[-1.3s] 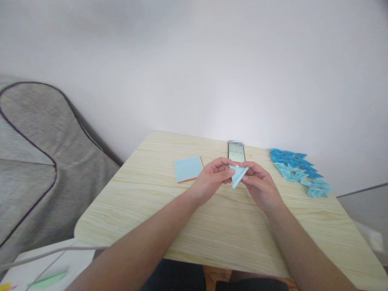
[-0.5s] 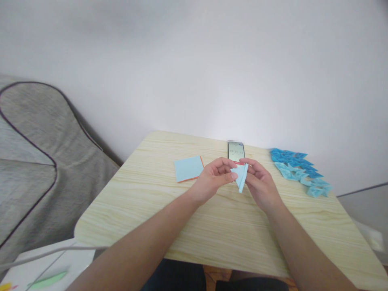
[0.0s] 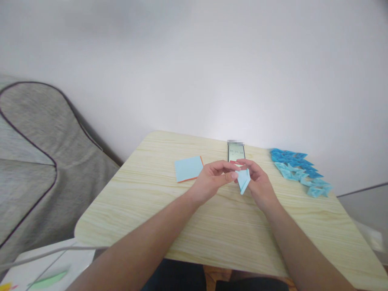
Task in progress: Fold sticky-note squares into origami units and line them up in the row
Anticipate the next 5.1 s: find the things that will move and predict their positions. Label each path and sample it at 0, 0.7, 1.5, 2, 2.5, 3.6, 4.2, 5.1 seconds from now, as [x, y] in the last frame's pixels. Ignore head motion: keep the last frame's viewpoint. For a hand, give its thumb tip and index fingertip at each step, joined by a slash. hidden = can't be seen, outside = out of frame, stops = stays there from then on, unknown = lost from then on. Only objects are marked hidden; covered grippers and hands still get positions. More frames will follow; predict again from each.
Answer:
light blue folded sticky note: [243, 179] [240, 182] [239, 178] [235, 174] [235, 175] [232, 171] [231, 171] [234, 176]
left hand: [240, 176]/[241, 171] [239, 174]/[237, 173] [239, 174]/[236, 174] [235, 170]/[232, 170] [235, 170]/[234, 171] [233, 171]/[231, 168] [234, 178]/[232, 167] [235, 174]/[231, 175]
right hand: [236, 175]/[238, 162] [236, 177]/[237, 175] [238, 176]/[238, 180] [241, 172]/[237, 179] [237, 174]/[235, 179] [234, 181]/[234, 177] [234, 180]/[235, 178] [237, 175]/[236, 172]

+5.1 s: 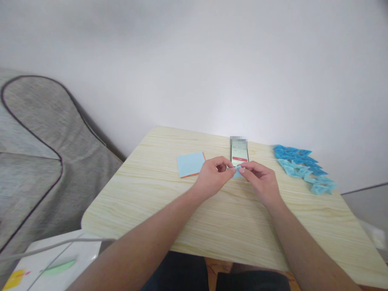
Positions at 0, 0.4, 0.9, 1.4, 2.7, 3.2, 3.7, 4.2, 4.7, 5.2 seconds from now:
light blue folded sticky note: [237, 171] [238, 173] [238, 172] [237, 173] [235, 173] [238, 168] [242, 164] [242, 175] [242, 175] [250, 201]
left hand: [237, 169]/[233, 171] [238, 171]/[234, 172] [238, 168]/[236, 174] [236, 167]/[235, 171] [235, 165]/[233, 171] [235, 165]/[232, 172] [240, 171]/[237, 177] [237, 176]/[235, 176] [241, 178]/[240, 173] [246, 202]/[245, 200]
right hand: [240, 170]/[239, 168] [240, 170]/[240, 171] [244, 168]/[243, 169] [241, 169]/[242, 173] [239, 172]/[240, 177] [240, 171]/[241, 176] [243, 169]/[246, 176] [244, 169]/[245, 176] [245, 170]/[246, 178] [255, 206]/[254, 198]

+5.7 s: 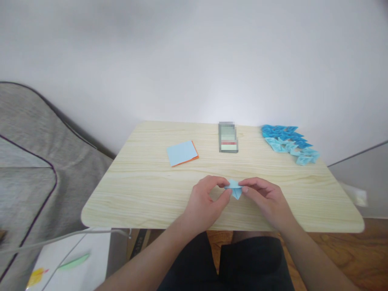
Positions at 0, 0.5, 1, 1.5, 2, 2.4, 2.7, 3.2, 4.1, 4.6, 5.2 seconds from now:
light blue folded sticky note: [235, 188] [229, 195] stops
left hand: [229, 190]/[230, 185] [225, 197]/[226, 199] [224, 197]/[223, 198] [223, 193]/[222, 196] [222, 191]/[221, 195] [220, 192]/[222, 190] [223, 191]/[226, 191] [224, 190]/[224, 192] [224, 192]/[231, 187] [222, 196]/[231, 188] [222, 197]/[222, 195]
right hand: [243, 188]/[240, 186] [239, 199]/[234, 196] [235, 199]/[230, 196] [235, 194]/[237, 194] [234, 190]/[239, 194] [234, 190]/[238, 194] [234, 190]/[237, 193] [231, 192]/[237, 193] [235, 194]/[235, 190] [232, 193]/[231, 190] [233, 193]/[229, 187]

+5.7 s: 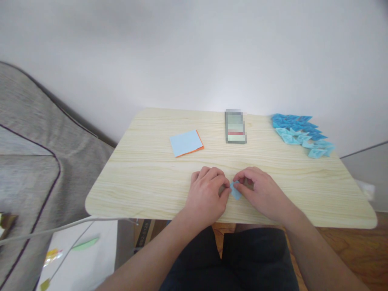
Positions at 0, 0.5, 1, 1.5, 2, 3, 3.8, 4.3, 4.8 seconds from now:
light blue folded sticky note: [235, 190] [235, 191] [235, 190] [236, 190] [236, 190] [254, 187] [240, 191] stops
left hand: [228, 189]/[229, 189] [229, 186]/[227, 188] [228, 186]/[231, 185] [230, 186]/[231, 187] [229, 186]/[229, 188] [248, 189]/[246, 188] [234, 196]/[235, 197] stops
right hand: [237, 183]/[236, 184] [237, 183]/[236, 185] [237, 183]/[234, 179] [238, 187]/[234, 183] [245, 187]/[238, 183] [253, 193]/[254, 188] [250, 199]/[248, 196] [247, 193]/[247, 194] [246, 192]/[249, 195]

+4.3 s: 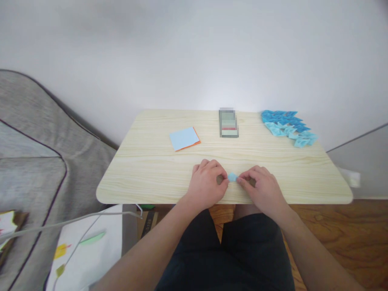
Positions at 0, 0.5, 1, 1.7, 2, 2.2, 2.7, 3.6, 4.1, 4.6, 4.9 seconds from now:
light blue folded sticky note: [232, 177] [232, 177] [232, 178] [232, 179] [232, 179] [233, 180] [233, 177] [225, 132] [228, 131] stops
left hand: [227, 179]/[226, 180] [230, 180]/[227, 182] [228, 180]/[231, 175] [229, 179]/[233, 176] [229, 180]/[232, 176] [229, 181]/[232, 176] [230, 180]/[235, 174] [223, 128]/[221, 129] [227, 128]/[224, 129] stops
right hand: [239, 178]/[240, 180] [238, 177]/[241, 181] [238, 177]/[242, 181] [238, 178]/[241, 180] [239, 178]/[243, 177] [243, 178]/[244, 179] [236, 180]/[237, 176] [228, 134]/[227, 126] [231, 137]/[229, 127] [230, 138]/[230, 129] [230, 137]/[231, 131]

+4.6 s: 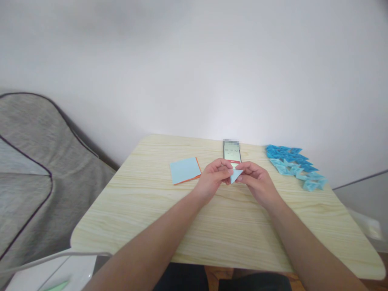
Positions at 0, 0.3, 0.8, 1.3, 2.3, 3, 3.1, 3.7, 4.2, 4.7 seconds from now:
right hand: [237, 179]/[237, 169] [237, 178]/[237, 170] [240, 170]/[240, 171] [239, 172]/[238, 174] [237, 174]/[238, 174] [238, 174]/[238, 173] [238, 174]/[237, 173] [240, 171]/[241, 170] [239, 174]/[242, 169] [237, 174]/[237, 171]

